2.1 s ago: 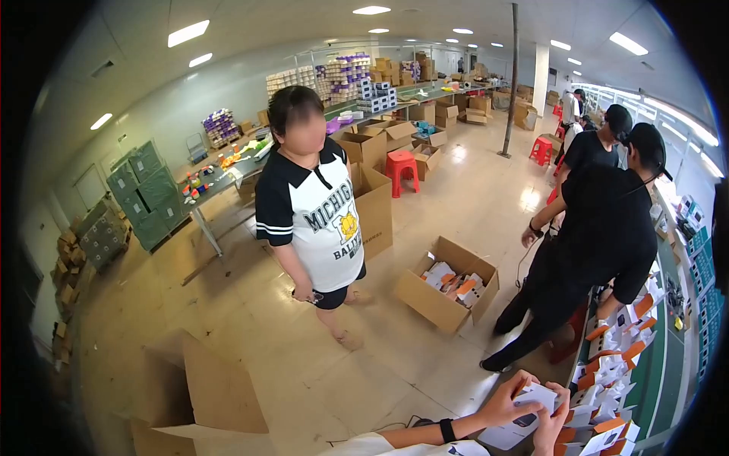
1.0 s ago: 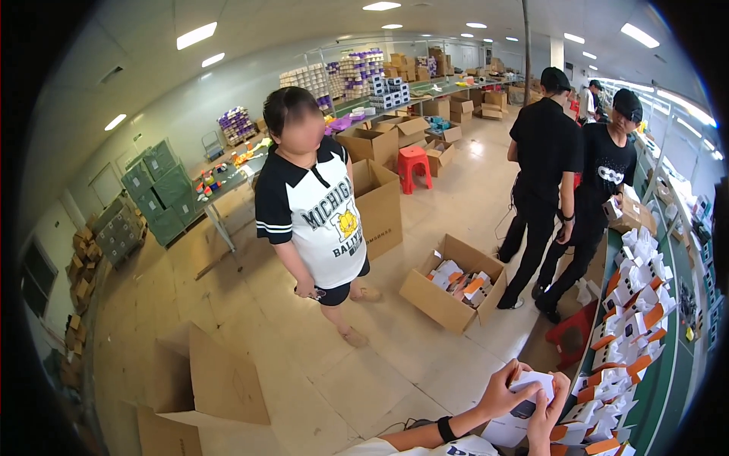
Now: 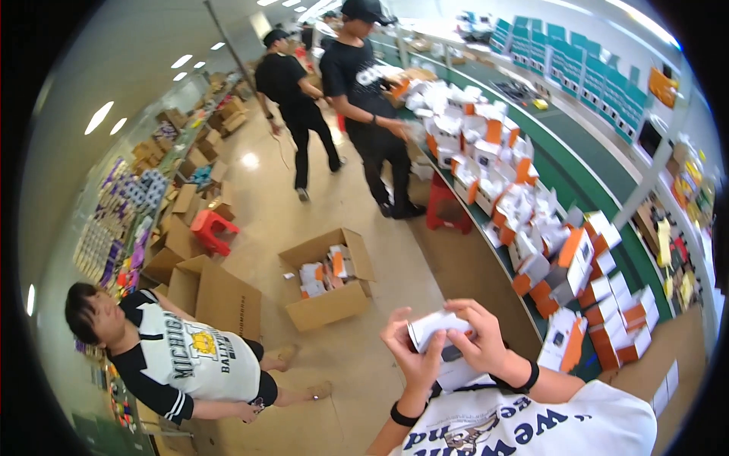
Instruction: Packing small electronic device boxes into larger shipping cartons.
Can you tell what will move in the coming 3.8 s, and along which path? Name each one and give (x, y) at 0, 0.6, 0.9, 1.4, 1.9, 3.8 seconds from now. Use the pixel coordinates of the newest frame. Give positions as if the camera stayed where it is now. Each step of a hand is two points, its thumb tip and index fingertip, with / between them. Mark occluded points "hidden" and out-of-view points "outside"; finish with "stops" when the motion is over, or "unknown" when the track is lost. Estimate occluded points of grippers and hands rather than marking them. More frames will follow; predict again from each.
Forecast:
white and orange product box: (442, 342) (450, 345) (455, 346) (468, 332) (572, 265) (558, 230)
white and orange product box: (562, 341) (562, 341) (562, 341) (562, 341) (562, 341) (583, 336)
left hand: (442, 330)/(403, 321) (467, 357)/(433, 343) (476, 360)/(435, 349) (487, 350)/(457, 331) (471, 335)/(464, 327) (469, 371)/(463, 369)
right hand: (448, 333)/(451, 319) (461, 347)/(462, 339) (470, 342)/(472, 306) (492, 339)/(497, 291) (582, 258)/(598, 250) (596, 331)/(601, 323)

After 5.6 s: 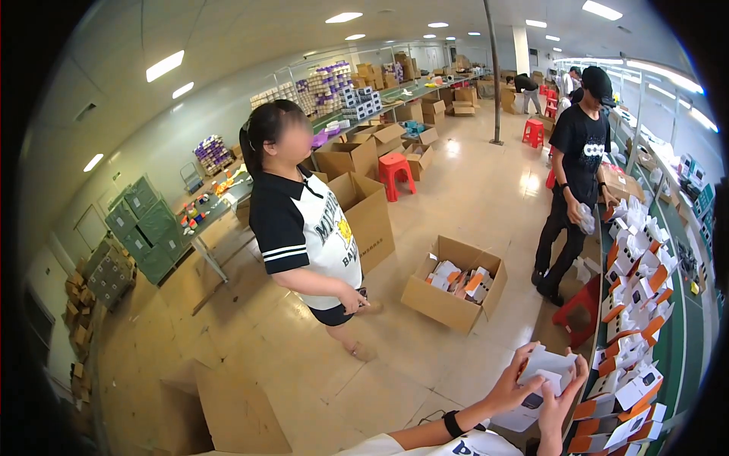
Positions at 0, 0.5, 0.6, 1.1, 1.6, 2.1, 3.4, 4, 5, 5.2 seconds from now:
white and orange product box: (538, 385) (535, 402) (535, 401) (530, 396) (531, 403) (524, 401) (517, 388) (515, 387) (527, 376) (529, 378)
left hand: (538, 377)/(531, 346) (549, 385)/(532, 382) (548, 383)/(529, 382) (540, 375)/(523, 377) (546, 381)/(526, 381) (538, 376)/(521, 377) (527, 368)/(519, 346) (526, 373)/(516, 350) (536, 383)/(518, 370) (534, 392)/(521, 376)
right hand: (541, 385)/(572, 359) (554, 386)/(561, 376) (560, 383)/(573, 372) (544, 383)/(557, 375) (563, 383)/(564, 378) (548, 389)/(555, 380) (555, 358)/(549, 352) (539, 365)/(535, 358) (536, 376)/(550, 349) (536, 382)/(550, 350)

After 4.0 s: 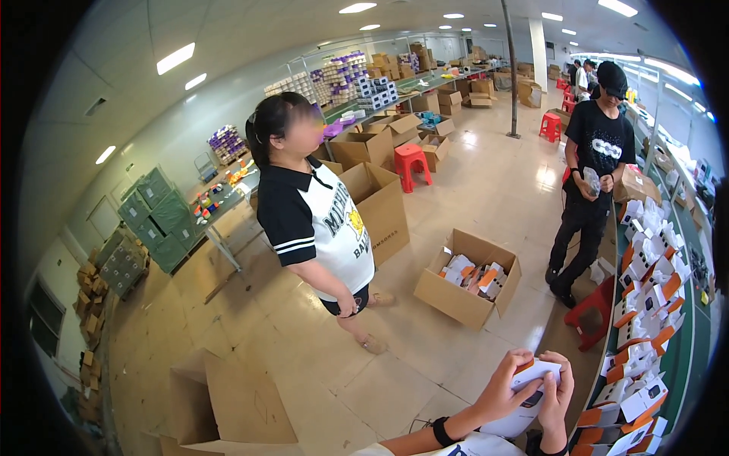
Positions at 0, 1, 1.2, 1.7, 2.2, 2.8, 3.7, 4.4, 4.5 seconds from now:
white and orange product box: (524, 394) (537, 384) (539, 385) (533, 386) (570, 377) hidden outside outside outside
left hand: (537, 379)/(529, 355) (546, 392)/(528, 377) (543, 400)/(532, 383) (536, 408)/(521, 382) (570, 367)/(564, 340) outside (526, 414)/(525, 409) (478, 424)/(470, 423) (476, 426)/(469, 426)
right hand: (550, 373)/(547, 365) (546, 383)/(563, 356) (546, 390)/(562, 357) (554, 393)/(559, 360) (552, 400)/(589, 369) unknown

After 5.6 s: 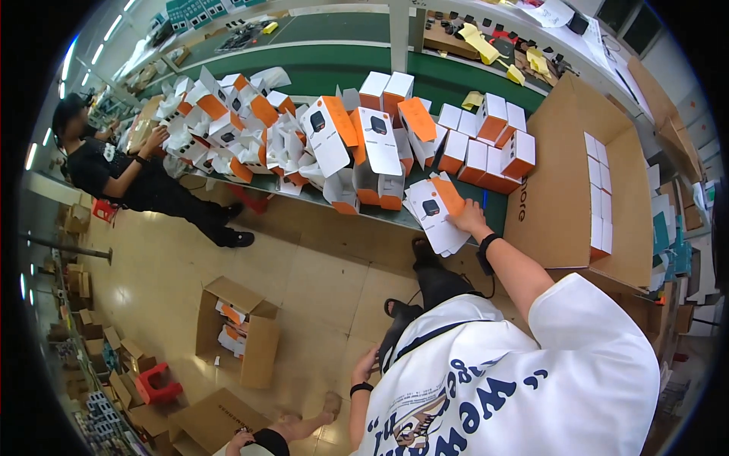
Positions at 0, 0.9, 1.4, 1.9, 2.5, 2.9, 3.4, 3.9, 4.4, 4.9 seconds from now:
white and orange product box: (439, 212) (438, 222) (357, 268) (352, 301) (360, 295) (361, 291) (355, 301) (348, 313) (357, 317) (362, 322)
left hand: (377, 344)/(382, 349) (373, 323)/(373, 325) (343, 297)/(337, 281) (354, 333)/(312, 322) (360, 333)/(329, 321) (364, 334)/(340, 315) (351, 346)/(328, 328) (369, 339)/(312, 333) (370, 338)/(323, 343) (371, 341)/(339, 356)
right hand: (453, 219)/(466, 207) (463, 226)/(466, 217) (368, 282)/(365, 229) (356, 324)/(342, 280) (365, 324)/(358, 282) (363, 313)/(361, 277) (356, 316)/(349, 286) (355, 353)/(351, 319) (359, 355)/(345, 315) (360, 354)/(361, 330)

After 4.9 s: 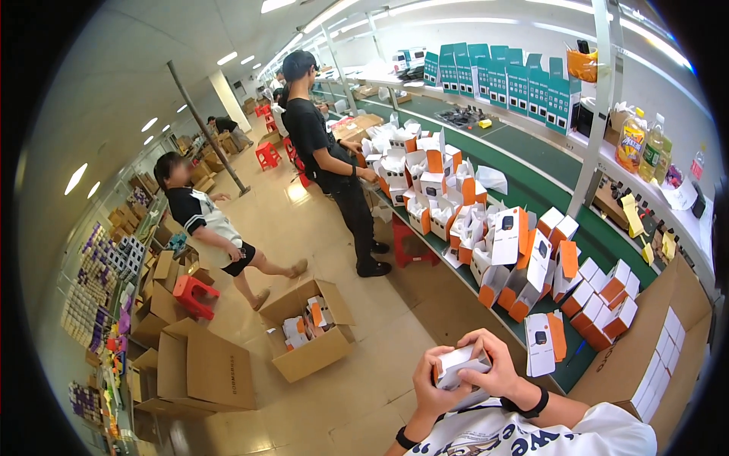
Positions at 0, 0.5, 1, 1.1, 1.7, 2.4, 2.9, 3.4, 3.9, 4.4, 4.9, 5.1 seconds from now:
white and orange product box: (461, 368) (454, 360) (458, 364) (457, 362) (459, 367) (460, 367) (451, 358) (455, 356) (471, 350) (485, 344) (477, 349) (466, 341)
left hand: (469, 376)/(440, 372) (461, 369)/(429, 362) (465, 371)/(424, 360) (463, 371)/(422, 361) (467, 378)/(425, 363) (461, 371)/(440, 366) (451, 357)/(428, 358) (457, 356)/(432, 349) (473, 359)/(450, 352) (497, 365)/(467, 355) (495, 371)/(460, 356) (460, 356)/(437, 348)
right hand: (460, 376)/(474, 360) (460, 369)/(464, 339) (465, 369)/(468, 342) (468, 368)/(474, 337) (469, 380)/(467, 357) (465, 378)/(476, 359) (458, 359)/(465, 335) (463, 357)/(467, 348) (477, 347)/(480, 351) (490, 346)/(496, 310) (497, 339)/(479, 316) (480, 361)/(479, 311)

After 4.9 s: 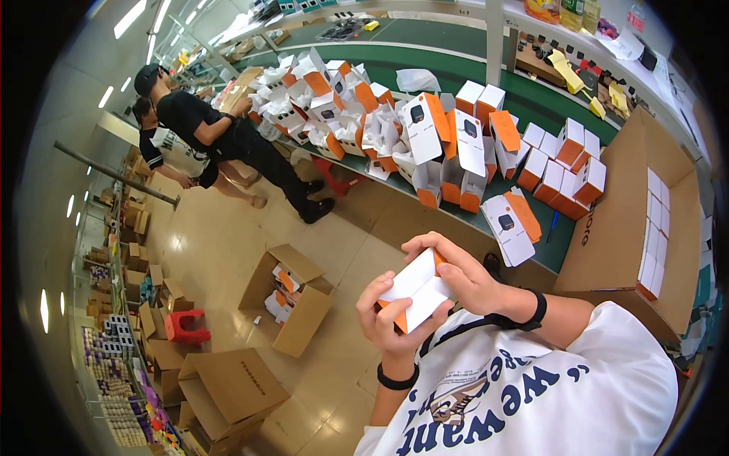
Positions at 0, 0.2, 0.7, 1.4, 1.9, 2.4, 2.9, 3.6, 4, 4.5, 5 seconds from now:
white and orange product box: (416, 292) (401, 284) (506, 144) (496, 134) stops
white and orange product box: (511, 227) (511, 227) (511, 227) (500, 225) (523, 229) (442, 275) (416, 289) (418, 308) (413, 300) (411, 306) (411, 312)
left hand: (452, 305)/(402, 302) (402, 303)/(376, 298) (406, 316)/(399, 315) (419, 335)/(422, 340) (444, 280)/(440, 276) (425, 265)/(420, 253) (421, 290)/(388, 278) (424, 292)/(401, 304) (410, 281)/(396, 293) (411, 287)/(371, 292) (419, 289)/(384, 293)
right hand: (438, 270)/(408, 244) (431, 298)/(407, 238) (503, 143)/(524, 131) (497, 236)/(519, 216) (540, 231)/(545, 218) (451, 255)/(454, 221) (424, 288)/(427, 257) (427, 297)/(437, 282) (417, 285)/(418, 260) (417, 276)/(419, 264) (424, 264)/(416, 260)

